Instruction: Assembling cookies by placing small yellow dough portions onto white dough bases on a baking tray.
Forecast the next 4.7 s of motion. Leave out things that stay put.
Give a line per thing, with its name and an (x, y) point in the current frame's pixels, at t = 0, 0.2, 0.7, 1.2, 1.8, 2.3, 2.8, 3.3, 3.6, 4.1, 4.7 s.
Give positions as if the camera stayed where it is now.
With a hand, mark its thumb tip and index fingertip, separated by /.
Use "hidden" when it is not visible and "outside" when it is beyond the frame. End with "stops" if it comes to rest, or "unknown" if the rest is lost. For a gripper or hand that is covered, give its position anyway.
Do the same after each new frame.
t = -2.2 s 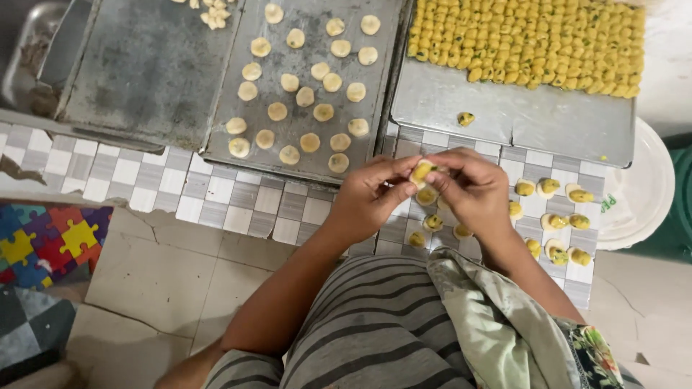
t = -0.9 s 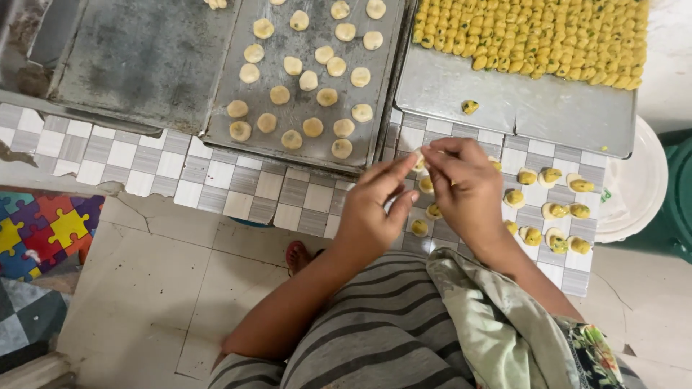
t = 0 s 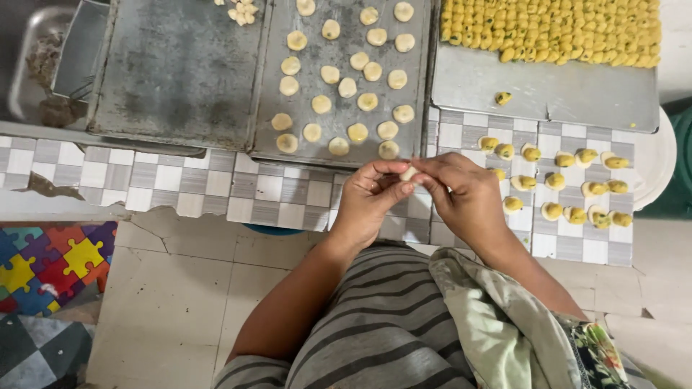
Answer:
white dough round with yellow filling: (409, 173) (391, 174) (368, 189) (385, 199) (396, 200) (396, 203) (397, 205) (396, 203) (396, 203) (396, 203) (404, 200)
left hand: (411, 185)/(404, 169) (387, 181)/(386, 166) (366, 184)/(375, 179) (361, 183)/(366, 198) (345, 195)/(349, 191) (345, 195)/(349, 190) (346, 194)/(349, 190) (346, 193)/(349, 189) (345, 192)/(348, 188) (348, 194)/(350, 188) (402, 207)/(399, 197)
right hand: (413, 174)/(411, 165) (393, 181)/(392, 157) (364, 192)/(361, 187) (387, 206)/(393, 197) (396, 209)/(402, 199) (392, 215)/(393, 202) (398, 224)/(398, 194) (376, 182)/(388, 142) (364, 180)/(380, 142) (397, 212)/(439, 151) (412, 199)/(435, 140)

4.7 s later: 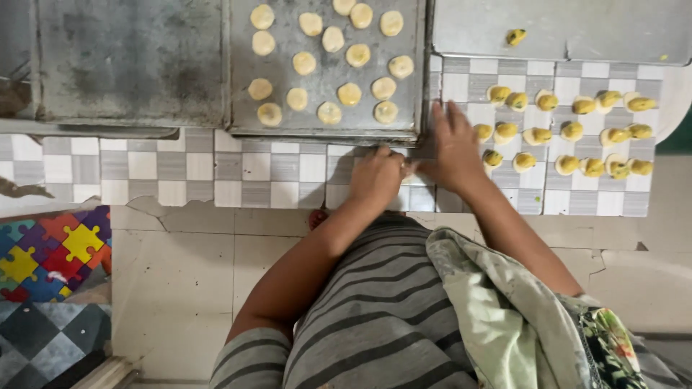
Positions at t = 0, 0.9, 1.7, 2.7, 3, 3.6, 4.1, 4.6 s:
white dough round with yellow filling: (407, 166) (237, 31) (241, 72) stops
white dough round with yellow filling: (498, 95) (495, 94) (388, 166) (287, 241) (311, 252) (435, 217) (483, 224) (389, 282)
left hand: (405, 175)/(401, 163) (238, 37)/(237, 37) (252, 94)/(248, 62) (266, 248)/(280, 237) (322, 247)/(316, 221) (449, 220)/(444, 197) (483, 224)/(475, 201) (390, 274)/(377, 263)
right hand: (416, 165)/(439, 97) (501, 106)/(497, 76) (378, 184)/(384, 161) (294, 236)/(299, 218) (315, 252)/(310, 242) (456, 217)/(440, 214) (488, 215)/(474, 212) (385, 267)/(381, 266)

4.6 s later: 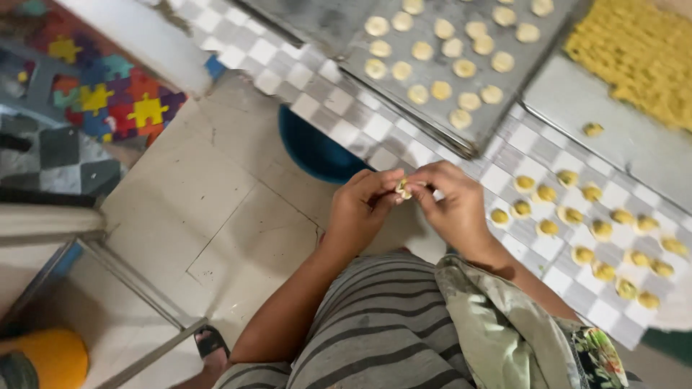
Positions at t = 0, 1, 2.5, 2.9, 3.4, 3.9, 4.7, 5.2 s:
white dough round with yellow filling: (403, 190) (355, 153) (461, 174) (457, 179) (413, 156) (361, 148) (405, 169) (385, 153)
left hand: (403, 195)/(402, 175) (350, 159)/(359, 147) (426, 161)/(429, 172) (408, 160)/(409, 162) (346, 152)/(351, 148) (43, 334)/(42, 304) (321, 239)/(314, 218) (381, 158)/(386, 151)
right hand: (405, 183)/(404, 178) (355, 155)/(349, 142) (448, 182)/(462, 174) (455, 187)/(459, 178) (405, 165)/(412, 153) (356, 155)/(359, 142) (399, 180)/(395, 165) (371, 177)/(369, 136)

